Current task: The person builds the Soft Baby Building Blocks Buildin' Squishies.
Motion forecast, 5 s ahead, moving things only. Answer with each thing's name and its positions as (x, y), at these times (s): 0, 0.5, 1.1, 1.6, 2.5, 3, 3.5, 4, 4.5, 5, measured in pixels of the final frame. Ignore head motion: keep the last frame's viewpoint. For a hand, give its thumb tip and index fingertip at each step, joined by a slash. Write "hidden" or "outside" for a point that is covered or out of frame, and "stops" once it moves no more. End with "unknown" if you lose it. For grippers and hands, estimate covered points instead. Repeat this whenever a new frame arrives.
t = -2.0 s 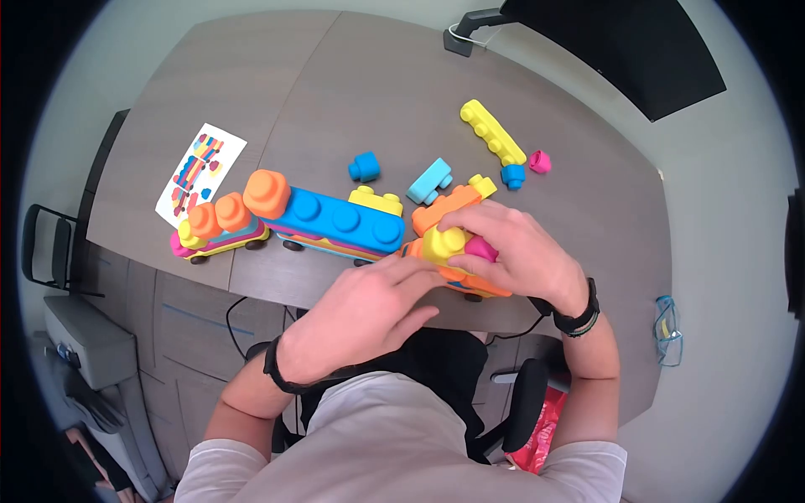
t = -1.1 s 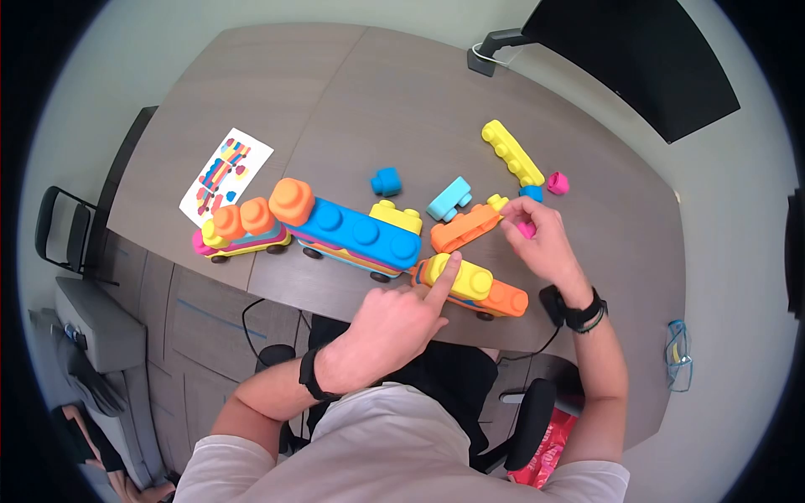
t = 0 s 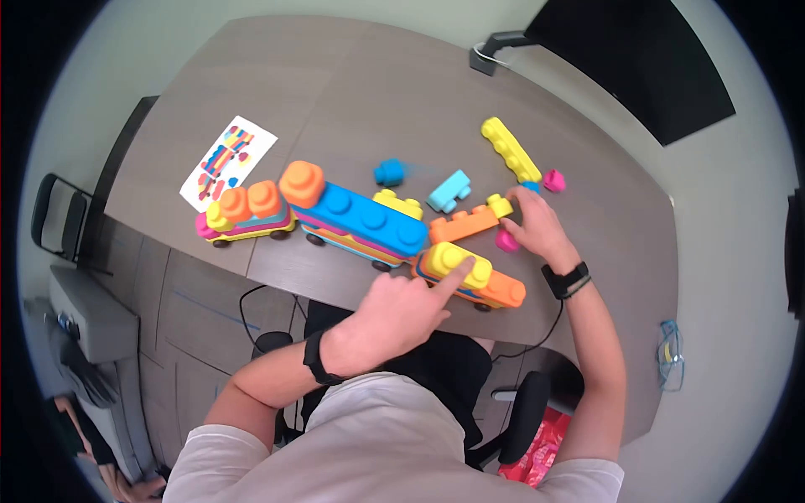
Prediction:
small yellow block: (499, 206) (510, 226) (502, 276) (484, 283) (494, 283) (494, 283) (494, 283) (494, 283) (494, 283) hidden
small blue block: (531, 187) (531, 187) (531, 187) (531, 187) (544, 223) (518, 288) (512, 288) (510, 301) stops
long yellow block: (511, 150) (511, 150) (511, 150) (511, 150) (511, 150) (511, 150) (511, 150) (508, 146) (500, 220) (489, 280)
left hand: (443, 311)/(471, 254) (442, 313)/(470, 254) (441, 312)/(466, 251) (441, 308)/(457, 251) (444, 309)/(463, 256) (443, 301)/(459, 248) (447, 300)/(458, 249) (445, 302)/(457, 251) (452, 291)/(473, 233) (454, 279)/(473, 238)
right hand: (508, 216)/(512, 192) (509, 237)/(511, 204) (488, 294)/(507, 258) (468, 306)/(484, 268) (545, 224)/(545, 198) (509, 308)/(511, 268) (502, 307)/(505, 269) (512, 172)/(522, 136) (533, 255)/(514, 215) (520, 299)/(509, 262)

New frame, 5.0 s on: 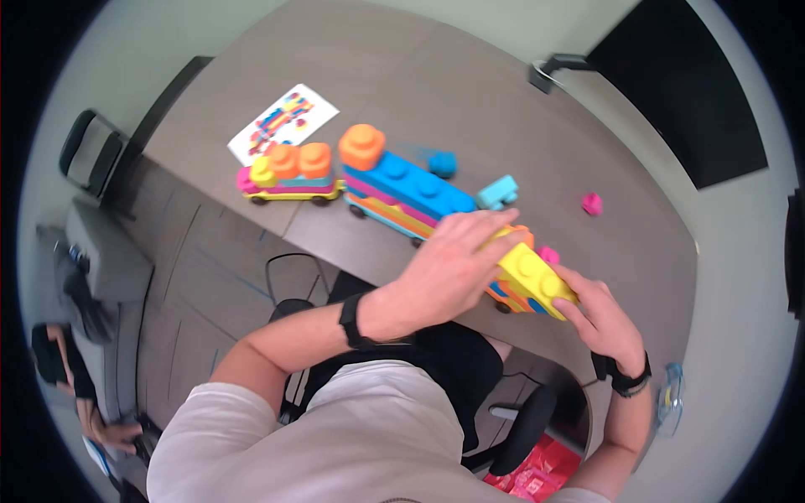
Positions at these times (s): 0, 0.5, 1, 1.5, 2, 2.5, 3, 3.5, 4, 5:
toy block train: (402, 196) (402, 196) (402, 196) (402, 196) (402, 196) (402, 196) (402, 196) (402, 196) (402, 196) (432, 231)
light blue two-stud block: (498, 192) (498, 192) (498, 192) (489, 199) (567, 203) (535, 265) (541, 270) (541, 270) (541, 270) (556, 266)
small pink block: (592, 204) (592, 204) (592, 204) (592, 204) (592, 204) (592, 204) (588, 203) (606, 273) (562, 309) (579, 280)
left hand: (496, 268)/(522, 231) (488, 257)/(518, 224) (488, 265)/(508, 227) (485, 268)/(506, 231) (482, 271)/(507, 239) (481, 272)/(506, 238) (484, 271)/(507, 236) (482, 272)/(506, 236) (476, 274)/(500, 234) (378, 204)/(379, 181)
right hand: (554, 301)/(548, 263) (559, 291)/(549, 260) (556, 285)/(546, 263) (500, 199)/(493, 169) (555, 215)/(563, 176) (523, 281)/(537, 252) (588, 206)/(602, 178) (602, 283)/(609, 251) (539, 316)/(563, 272) (569, 285)/(567, 256)

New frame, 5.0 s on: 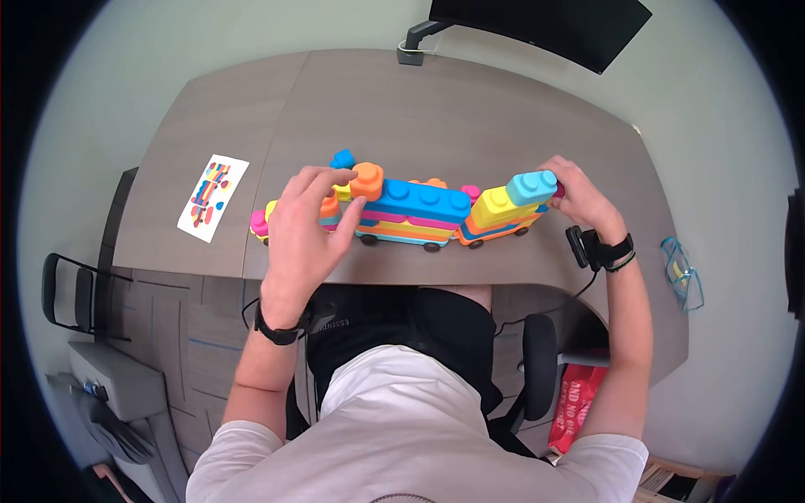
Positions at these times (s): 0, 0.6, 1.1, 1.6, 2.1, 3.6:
toy block train: (409, 211) (427, 218) (444, 220) (461, 214) (490, 201) (485, 192)
long yellow block: (506, 206) (512, 206) (520, 201) (528, 199) (544, 193) (549, 191)
light blue two-stud block: (532, 187) (534, 186) (540, 185) (547, 187) (563, 186) (566, 184)
left hand: (357, 197)/(349, 174) (339, 221)/(326, 188) (330, 250)/(329, 221) (368, 251)/(364, 223) (411, 238)/(417, 224) (410, 172)/(424, 167)
right hand: (551, 198)/(537, 174) (554, 194)/(541, 170) (566, 193)/(553, 168) (578, 199)/(574, 169) (590, 206)/(594, 184) (584, 207)/(591, 187)

